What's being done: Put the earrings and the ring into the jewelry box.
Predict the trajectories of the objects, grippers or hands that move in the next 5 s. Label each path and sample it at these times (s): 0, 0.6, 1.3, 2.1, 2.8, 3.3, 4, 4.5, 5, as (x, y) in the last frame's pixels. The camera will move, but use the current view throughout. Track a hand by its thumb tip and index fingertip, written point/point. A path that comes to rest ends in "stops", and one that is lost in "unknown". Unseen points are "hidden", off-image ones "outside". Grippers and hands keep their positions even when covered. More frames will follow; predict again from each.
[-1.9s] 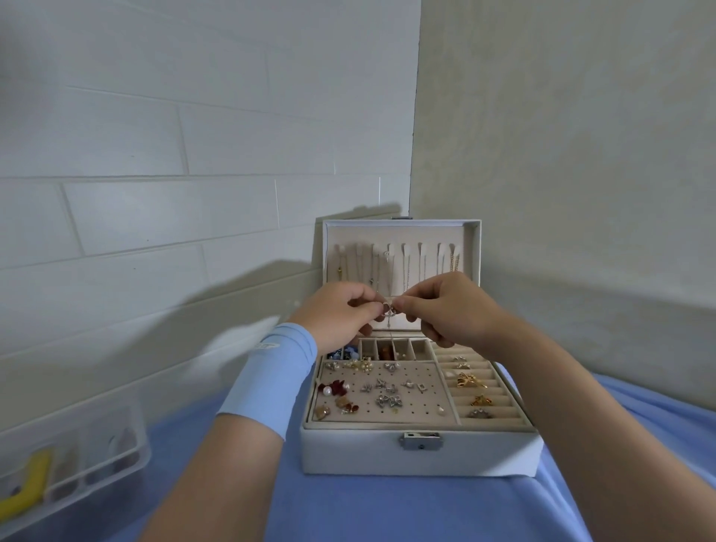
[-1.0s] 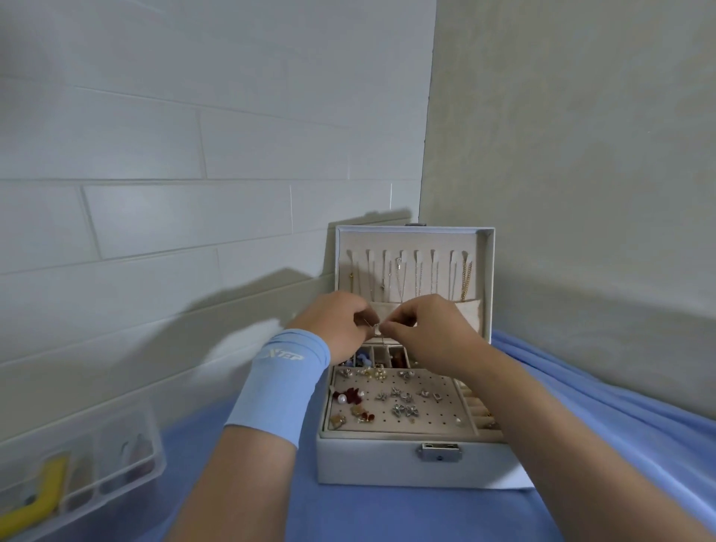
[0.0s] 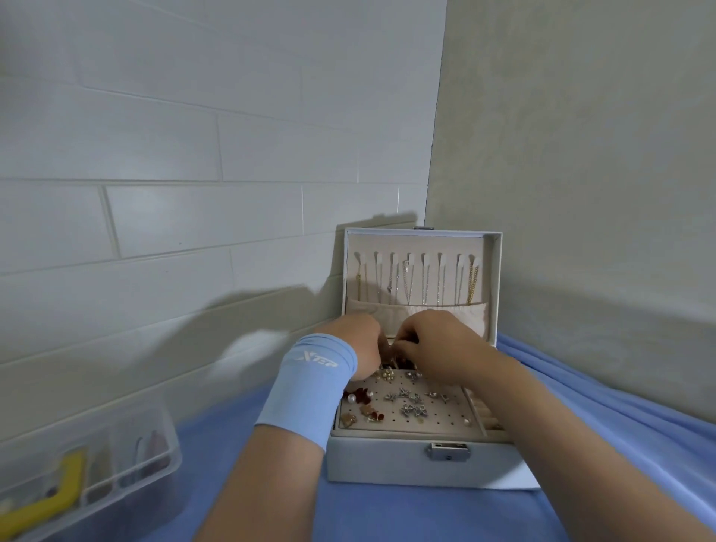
left hand: (372, 349)/(390, 352) (369, 341)/(394, 344) (418, 365)/(424, 364) (377, 335)/(401, 340) (368, 335)/(391, 332) (367, 345)/(381, 352) (365, 342)/(391, 334) (371, 346)/(402, 343) (420, 363)/(433, 364)
right hand: (394, 342)/(398, 355) (409, 343)/(414, 336) (428, 369)/(427, 368) (436, 335)/(418, 339) (382, 351)/(407, 352) (386, 352)/(399, 342) (410, 326)/(418, 334) (418, 341)/(400, 346) (427, 370)/(422, 368)

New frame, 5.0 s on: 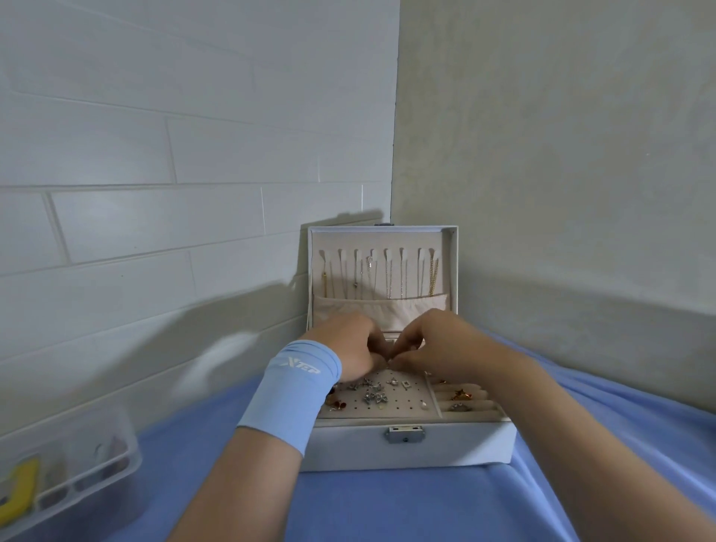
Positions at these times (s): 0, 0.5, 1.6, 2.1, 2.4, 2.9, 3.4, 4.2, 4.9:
silver square earring: hidden hidden hidden hidden outside (254, 494) (300, 415) hidden hidden
left hand: (382, 353)/(396, 354) (384, 358)/(388, 357) (372, 348)/(380, 353) (205, 509)/(217, 504) outside (194, 534)/outside (254, 446)/(260, 454) (386, 351)/(392, 357) (380, 339)/(385, 344)
right hand: (389, 360)/(385, 359) (389, 352)/(391, 358) (374, 355)/(378, 367) (244, 527)/(230, 520) outside (259, 509)/(238, 516) (316, 412)/(311, 411) (412, 391)/(404, 391) (415, 391)/(408, 391)

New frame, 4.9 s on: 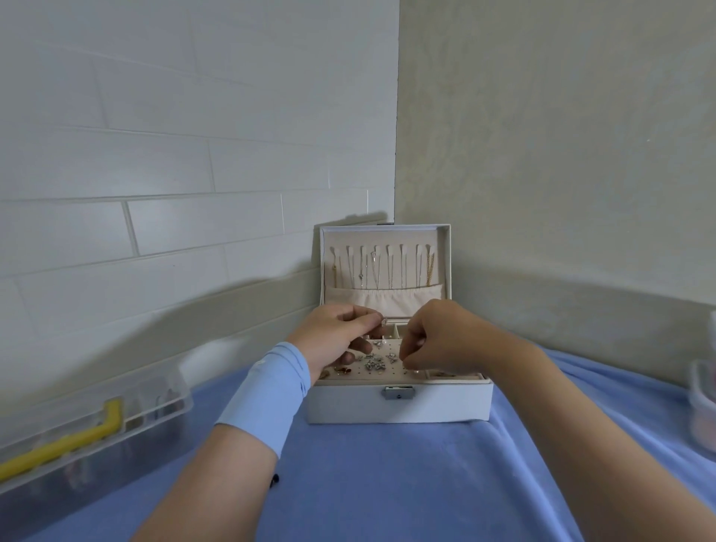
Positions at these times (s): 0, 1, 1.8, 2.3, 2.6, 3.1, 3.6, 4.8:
red bow earring: (274, 481) (274, 481) hidden hidden (350, 334) hidden hidden hidden
left hand: (378, 316)/(383, 320) (377, 304)/(382, 313) (283, 471)/(283, 465) (347, 348)/(350, 350) (348, 322)/(348, 335) (280, 435)/(273, 440) (281, 446)/(278, 450) (245, 493)/(249, 475)
right hand: (408, 360)/(402, 360) (378, 318)/(379, 306) (416, 343)/(411, 346) (405, 346)/(411, 352) (351, 356)/(350, 334) (356, 338)/(352, 334) (358, 360)/(356, 361) (338, 365)/(332, 356)

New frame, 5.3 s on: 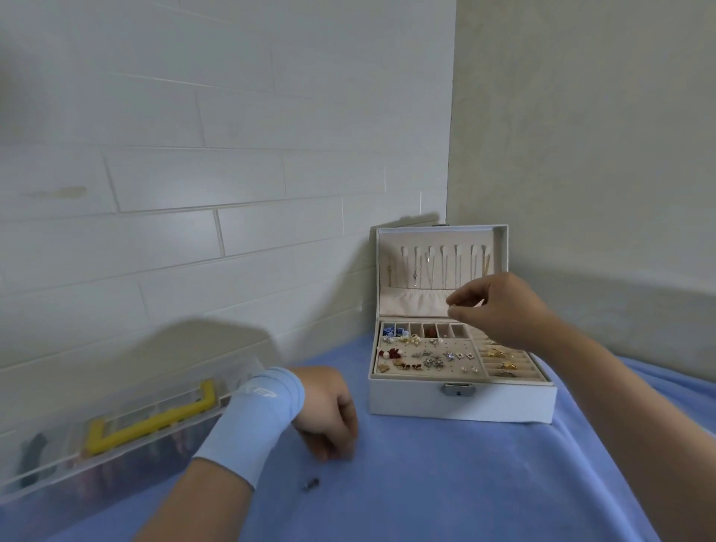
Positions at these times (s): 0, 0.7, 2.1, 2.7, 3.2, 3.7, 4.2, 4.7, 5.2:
silver ornate earrings: (364, 394) (423, 311) (417, 299) (432, 297) (445, 295) (438, 301) (432, 306) hidden hidden
left hand: (346, 453)/(351, 446) (421, 303)/(428, 302) (409, 289)/(421, 286) (430, 288)/(433, 283) (436, 296)/(444, 291) (427, 304)/(441, 296) (425, 304)/(437, 291) (415, 304)/(425, 293) (413, 303)/(426, 294)
right hand: (448, 309)/(448, 304) (446, 318)/(442, 314) (420, 316)/(412, 309) (433, 291)/(432, 289) (452, 293)/(452, 295) (456, 308)/(451, 306) (450, 312)/(446, 313) (443, 318)/(452, 320) (442, 310)/(445, 315)

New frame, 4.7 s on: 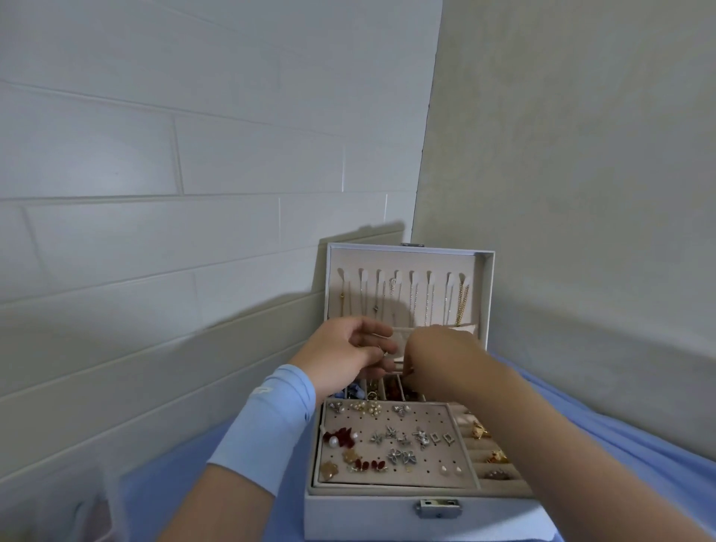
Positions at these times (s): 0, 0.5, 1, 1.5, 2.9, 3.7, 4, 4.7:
silver ornate earrings: hidden hidden hidden (412, 354) (396, 365) (414, 359) hidden hidden
left hand: (376, 354)/(390, 339) (374, 353)/(391, 341) (411, 354)/(417, 350) (404, 352)/(408, 351) (390, 361)/(400, 349) (402, 361)/(412, 350) (411, 367)/(416, 360) (435, 419)/(441, 418)
right hand: (409, 368)/(420, 371) (409, 359)/(413, 366) (407, 358)/(413, 362) (411, 345)/(409, 352) (399, 372)/(401, 363) (422, 351)/(429, 358) (411, 360)/(409, 354) (435, 393)/(431, 395)

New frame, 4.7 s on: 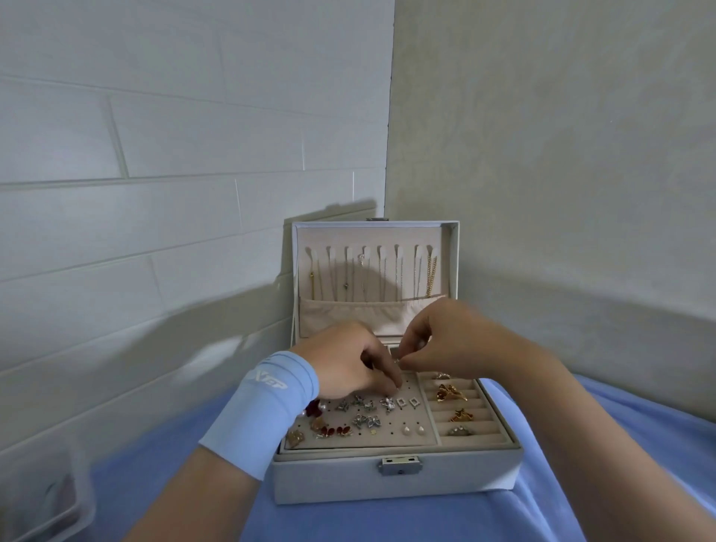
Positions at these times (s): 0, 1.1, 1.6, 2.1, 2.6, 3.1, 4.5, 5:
left hand: (401, 384)/(406, 383) (387, 328)/(385, 345) (371, 372)/(381, 369) (372, 377)/(379, 368) (369, 368)/(375, 359) (213, 510)/(224, 513) (278, 480)/(281, 475) (393, 327)/(402, 325)
right hand: (402, 361)/(397, 363) (382, 354)/(386, 339) (385, 382)/(376, 375) (386, 384)/(378, 380) (369, 374)/(370, 373) outside (334, 415)/(315, 427) (414, 352)/(416, 351)

